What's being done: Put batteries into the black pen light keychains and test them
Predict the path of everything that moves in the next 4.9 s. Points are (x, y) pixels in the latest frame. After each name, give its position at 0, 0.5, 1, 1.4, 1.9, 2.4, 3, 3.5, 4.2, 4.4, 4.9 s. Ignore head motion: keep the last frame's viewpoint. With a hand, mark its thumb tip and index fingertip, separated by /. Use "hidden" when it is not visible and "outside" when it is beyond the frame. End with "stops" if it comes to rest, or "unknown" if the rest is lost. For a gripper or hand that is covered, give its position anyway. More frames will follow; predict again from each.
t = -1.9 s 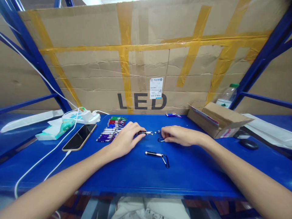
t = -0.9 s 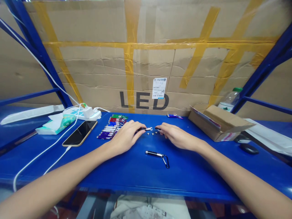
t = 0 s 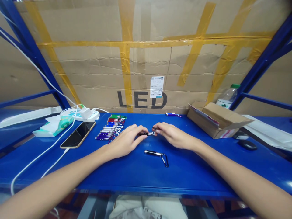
black pen light: (146, 134) (146, 135) (146, 135) (146, 134) (146, 133) (146, 133) (145, 129) (145, 126) (145, 126) (146, 128) (148, 138)
black carabiner clip: (155, 130) (154, 131) (154, 131) (154, 131) (153, 130) (153, 130) (153, 128) (153, 126) (158, 123) (159, 128) (159, 137)
left hand: (146, 136)/(148, 134) (146, 138)/(149, 135) (146, 137)/(149, 135) (147, 137)/(149, 134) (146, 135)/(151, 134) (147, 134)/(152, 133) (145, 130)/(148, 129) (143, 127)/(146, 127) (144, 129)/(145, 124) (144, 129)/(146, 128) (148, 138)/(147, 139)
right hand: (157, 130)/(154, 133) (155, 134)/(151, 133) (154, 134)/(150, 136) (155, 133)/(150, 133) (156, 133)/(150, 132) (156, 133)/(151, 132) (156, 131)/(151, 131) (157, 131)/(150, 126) (161, 122)/(157, 122) (158, 123)/(158, 126) (155, 131)/(159, 134)

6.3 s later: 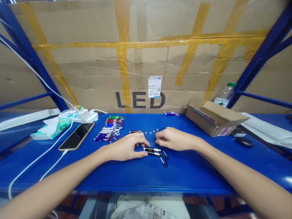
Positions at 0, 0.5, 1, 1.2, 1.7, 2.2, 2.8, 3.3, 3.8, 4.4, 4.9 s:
black pen light: (135, 131) (135, 131) (135, 131) (135, 131) (137, 131) (136, 134) (139, 130) (140, 131) (142, 134) (142, 132) (143, 135)
silver button battery: (146, 133) (146, 133) (146, 133) (146, 133) (146, 132) (149, 135) hidden hidden hidden (153, 136) (152, 131)
left hand: (147, 154)/(150, 148) (145, 153)/(147, 149) (147, 155)/(146, 149) (150, 156)/(147, 149) (138, 133)/(140, 129) (136, 134)/(138, 134) (142, 133)/(143, 131) (144, 134)/(146, 133) (146, 138)/(146, 136) (147, 138)/(146, 135) (147, 140)/(148, 137)
right hand: (157, 142)/(165, 145) (157, 131)/(158, 133) (156, 133)/(149, 131) (156, 133)/(146, 132) (158, 135)/(144, 133) (154, 135)/(150, 138) (154, 139)/(152, 140) (155, 140)/(155, 142) (154, 139)/(156, 141) (154, 137)/(154, 138) (154, 132)/(150, 130)

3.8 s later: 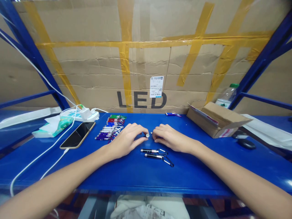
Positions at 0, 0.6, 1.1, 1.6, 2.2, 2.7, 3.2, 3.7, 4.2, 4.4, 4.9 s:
silver button battery: (151, 133) (151, 133) (151, 133) hidden hidden hidden hidden (151, 133) (153, 135) (154, 136) (156, 138)
left hand: (147, 138)/(147, 136) (148, 138)/(148, 135) (148, 140)/(149, 137) (148, 141)/(148, 140) (150, 142)/(149, 142) (150, 143)/(150, 142) (148, 141)/(149, 139) (145, 137)/(147, 134) stops
right hand: (155, 139)/(157, 142) (155, 137)/(155, 138) (155, 132)/(151, 130) (151, 137)/(151, 137) (150, 138)/(151, 137) (150, 138)/(150, 139) (151, 138)/(151, 138) (156, 135)/(150, 135) (156, 138)/(158, 140) (156, 140)/(157, 140) (159, 131)/(152, 129)

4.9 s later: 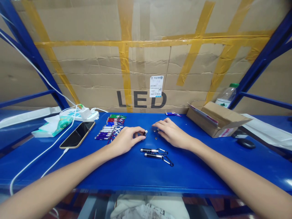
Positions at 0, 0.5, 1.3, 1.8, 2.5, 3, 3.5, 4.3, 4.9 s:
silver pen light end cap: hidden hidden hidden hidden hidden hidden hidden (157, 130) (151, 132)
left hand: (145, 137)/(146, 134) (145, 138)/(146, 135) (146, 138)/(147, 136) (147, 140)/(149, 138) (145, 137)/(147, 134) (145, 138)/(147, 135) (147, 140)/(149, 138) (145, 136)/(149, 129) (146, 137)/(148, 133)
right hand: (159, 131)/(152, 129) (158, 134)/(158, 136) (158, 136)/(155, 135) (152, 137)/(145, 133) (157, 139)/(156, 141) (155, 138)/(156, 141) (152, 136)/(150, 138) (161, 130)/(157, 130) (153, 131)/(153, 132)

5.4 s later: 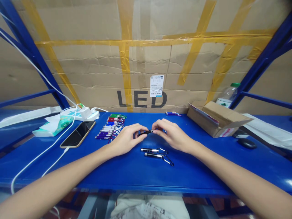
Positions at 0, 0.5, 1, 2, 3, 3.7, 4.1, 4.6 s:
right hand: (154, 130)/(154, 132) (154, 131)/(154, 133) (153, 132)/(153, 134) (152, 134)/(152, 136) (149, 136)/(152, 135) (153, 133)/(153, 137) (148, 135)/(154, 140) (150, 135)/(154, 141)

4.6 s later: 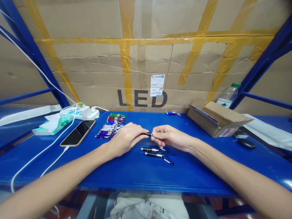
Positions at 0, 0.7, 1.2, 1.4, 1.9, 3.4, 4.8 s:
black carabiner clip: hidden (164, 129) (159, 132) (159, 132) (157, 128) (153, 131) (151, 131)
right hand: (151, 134)/(154, 140) (168, 127)/(162, 128) (160, 131)/(162, 134) (160, 131)/(162, 134) (158, 131)/(157, 131) (158, 134)/(152, 135) (153, 134)/(149, 134)

